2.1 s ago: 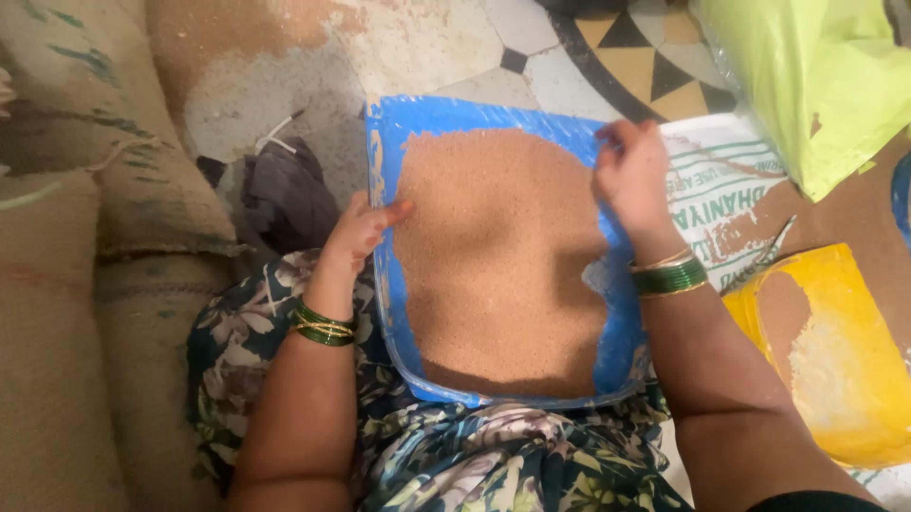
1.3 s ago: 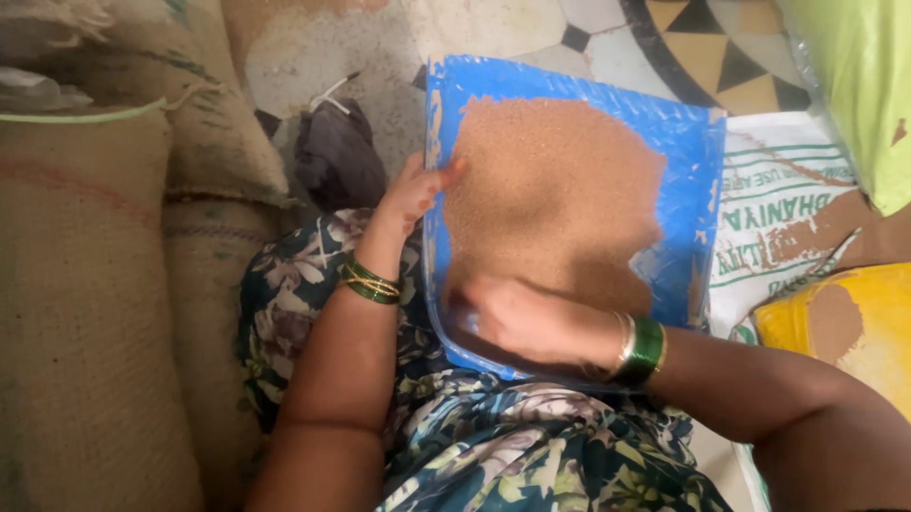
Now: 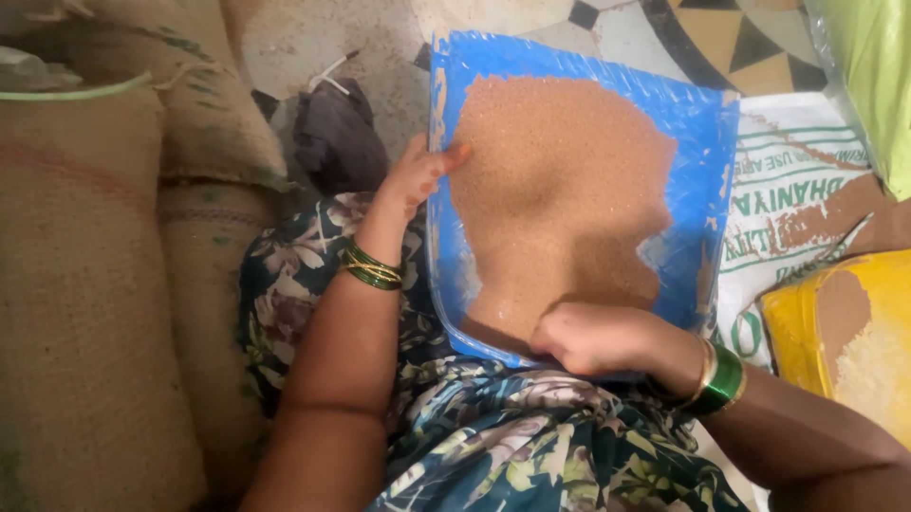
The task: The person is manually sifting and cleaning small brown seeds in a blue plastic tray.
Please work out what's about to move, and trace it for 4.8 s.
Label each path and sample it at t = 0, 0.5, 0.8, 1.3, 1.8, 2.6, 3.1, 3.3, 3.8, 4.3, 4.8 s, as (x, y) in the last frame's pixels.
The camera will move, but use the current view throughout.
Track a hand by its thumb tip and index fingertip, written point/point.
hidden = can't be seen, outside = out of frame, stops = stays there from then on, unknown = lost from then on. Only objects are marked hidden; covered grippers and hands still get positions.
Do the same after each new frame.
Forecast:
blue plastic winnowing tray with brown seeds: (575, 210) (571, 212) (565, 209) (562, 211) (559, 213) (561, 214) (559, 220) (562, 222) (560, 221) (579, 210) (580, 211)
right hand: (561, 356)/(552, 354) (637, 310)/(638, 314) (577, 251)/(528, 240) (615, 215)/(611, 205) (702, 123)/(703, 121) (630, 208)/(631, 207) (655, 134)/(649, 130) (619, 169)/(601, 163) (639, 142)/(633, 137) (500, 246)/(489, 233) (519, 211)/(509, 191)

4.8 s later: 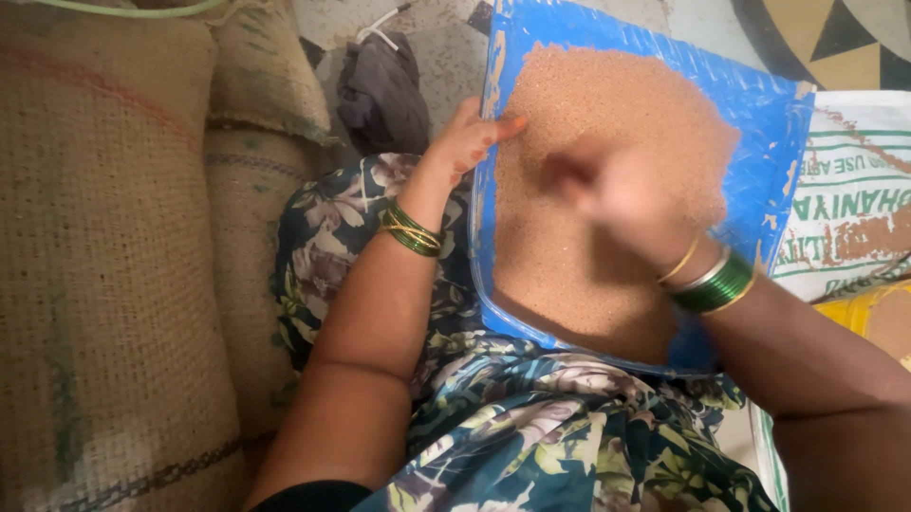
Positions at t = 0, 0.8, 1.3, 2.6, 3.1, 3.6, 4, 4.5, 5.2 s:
left hand: (522, 122)/(504, 107) (517, 122)/(503, 106) (515, 123)/(502, 108) (524, 123)/(516, 114) (524, 121)/(519, 111) (519, 116)/(511, 105) (519, 116)/(514, 112) (525, 108)/(521, 112) (529, 110)/(525, 105)
right hand: (566, 184)/(558, 161) (567, 264)/(570, 253) (637, 183)/(638, 180) (647, 310)/(660, 308) (559, 328)/(534, 321) (572, 319)/(569, 321) (640, 224)/(613, 198) (603, 246)/(558, 233) (536, 206)/(523, 191)

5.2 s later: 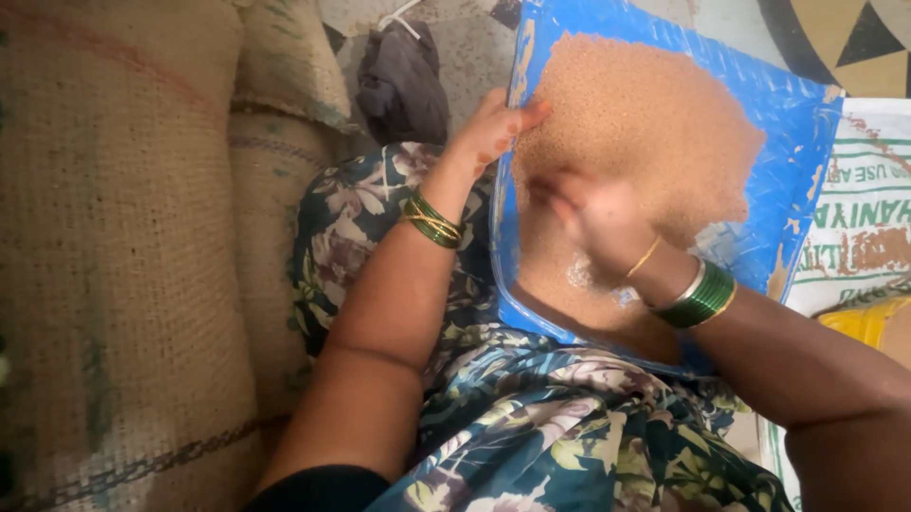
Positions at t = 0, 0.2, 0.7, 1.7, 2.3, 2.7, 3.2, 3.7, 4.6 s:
blue plastic winnowing tray with brown seeds: (651, 185) (651, 189) (645, 188) (639, 202) (639, 201) (640, 201) (640, 202) (649, 193) (648, 200)
left hand: (547, 108)/(542, 102) (546, 107)/(537, 98) (543, 111)/(537, 113) (539, 110)/(526, 120) (539, 111)/(532, 107) (540, 112)/(537, 114) (542, 111)/(540, 114) (546, 108)/(538, 114) (537, 79)/(526, 122)
right hand: (550, 204)/(538, 189) (594, 173)/(580, 160) (569, 322)/(538, 317) (659, 153)/(621, 145) (691, 96)/(677, 42) (697, 94)/(676, 57) (733, 90)/(702, 73) (605, 178)/(577, 164) (611, 141)/(597, 109)

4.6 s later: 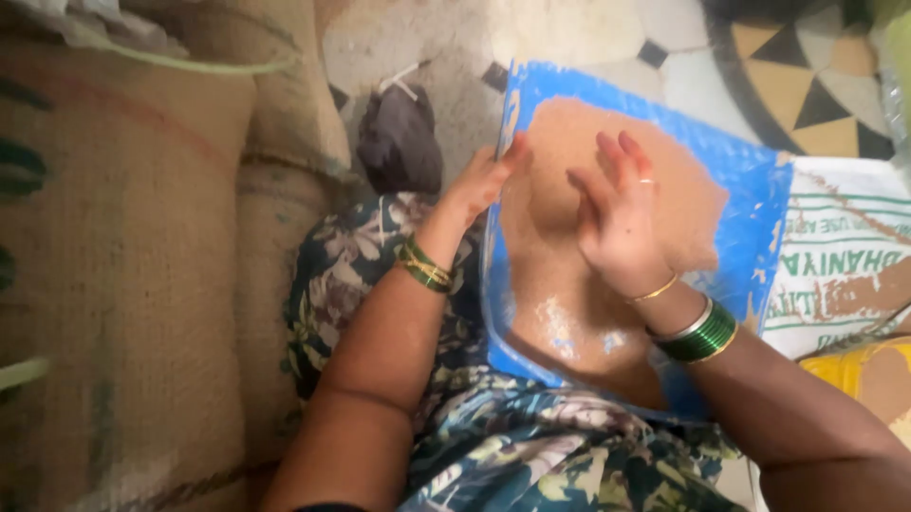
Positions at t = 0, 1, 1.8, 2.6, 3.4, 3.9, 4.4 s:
left hand: (522, 139)/(513, 175) (505, 139)/(503, 178) (526, 173)/(529, 167) stops
right hand: (589, 195)/(575, 168) (574, 169)/(570, 129) (599, 109)/(579, 71) (611, 95)/(596, 70) (640, 109)/(621, 94) (629, 96)/(620, 52) (635, 123)/(611, 95)

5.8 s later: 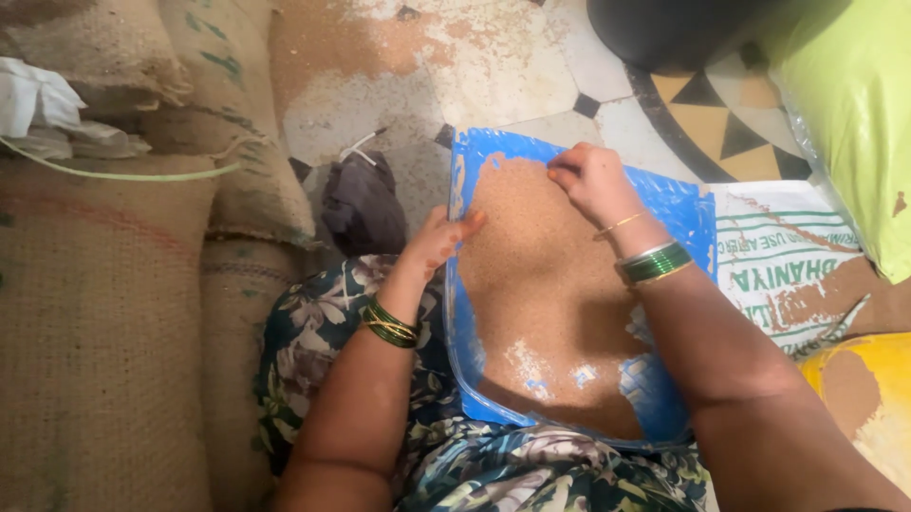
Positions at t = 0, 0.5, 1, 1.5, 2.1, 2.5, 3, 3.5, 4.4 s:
blue plastic winnowing tray with brown seeds: (578, 292) (578, 293) (577, 292) (577, 292) (576, 291) (575, 292) (568, 287) (568, 289) (529, 191)
left hand: (483, 216)/(477, 220) (482, 218)/(477, 222) (482, 218)/(484, 218) (484, 217)/(485, 219) (483, 220)/(484, 217) (481, 219)/(479, 218) (476, 212)/(476, 216) (415, 276)/(443, 274) (441, 208)/(446, 205)
right hand: (554, 172)/(552, 166) (605, 143)/(576, 131) (593, 163)/(574, 159) (587, 168)/(565, 155) (581, 177)/(558, 167) (635, 152)/(644, 100) (699, 328)/(680, 333) (696, 324)/(690, 316) (620, 221)/(614, 219)

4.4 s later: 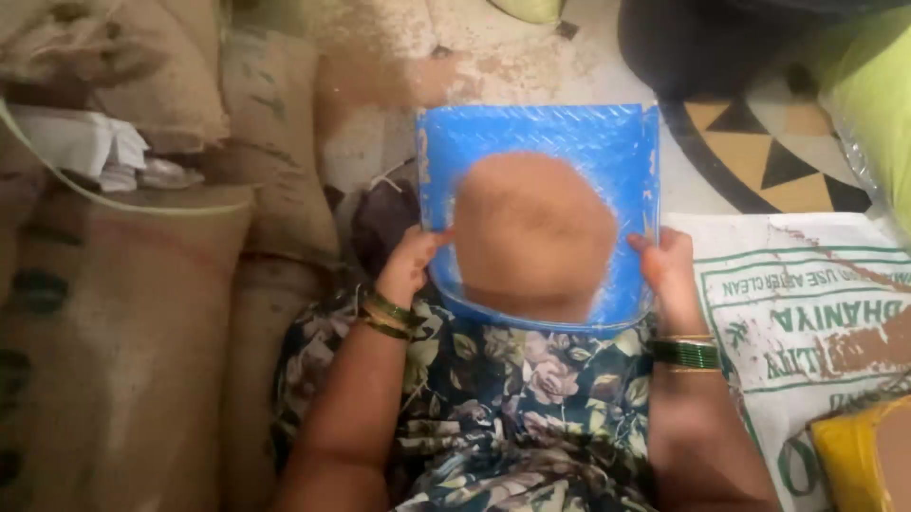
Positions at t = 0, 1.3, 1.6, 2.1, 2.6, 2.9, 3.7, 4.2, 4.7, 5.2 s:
blue plastic winnowing tray with brown seeds: (538, 216) (538, 203) (570, 139) (603, 103) (582, 147) (554, 189) (578, 169) (556, 195) (556, 209) (551, 198)
left hand: (452, 231)/(458, 228) (457, 221)/(460, 217) (477, 194)/(479, 179) (457, 180)/(441, 150) (460, 194)/(460, 183) (456, 225)/(455, 222) (466, 208)/(462, 198) (465, 219)/(468, 209) (464, 231)/(465, 224) (455, 222)/(457, 216)
right hand: (632, 248)/(627, 246) (623, 227)/(620, 220) (654, 205)/(655, 197) (703, 181)/(708, 162) (668, 207)/(671, 191) (636, 227)/(635, 214) (660, 219)/(671, 204) (635, 227)/(632, 218) (635, 236)/(630, 230) (632, 230)/(633, 221)

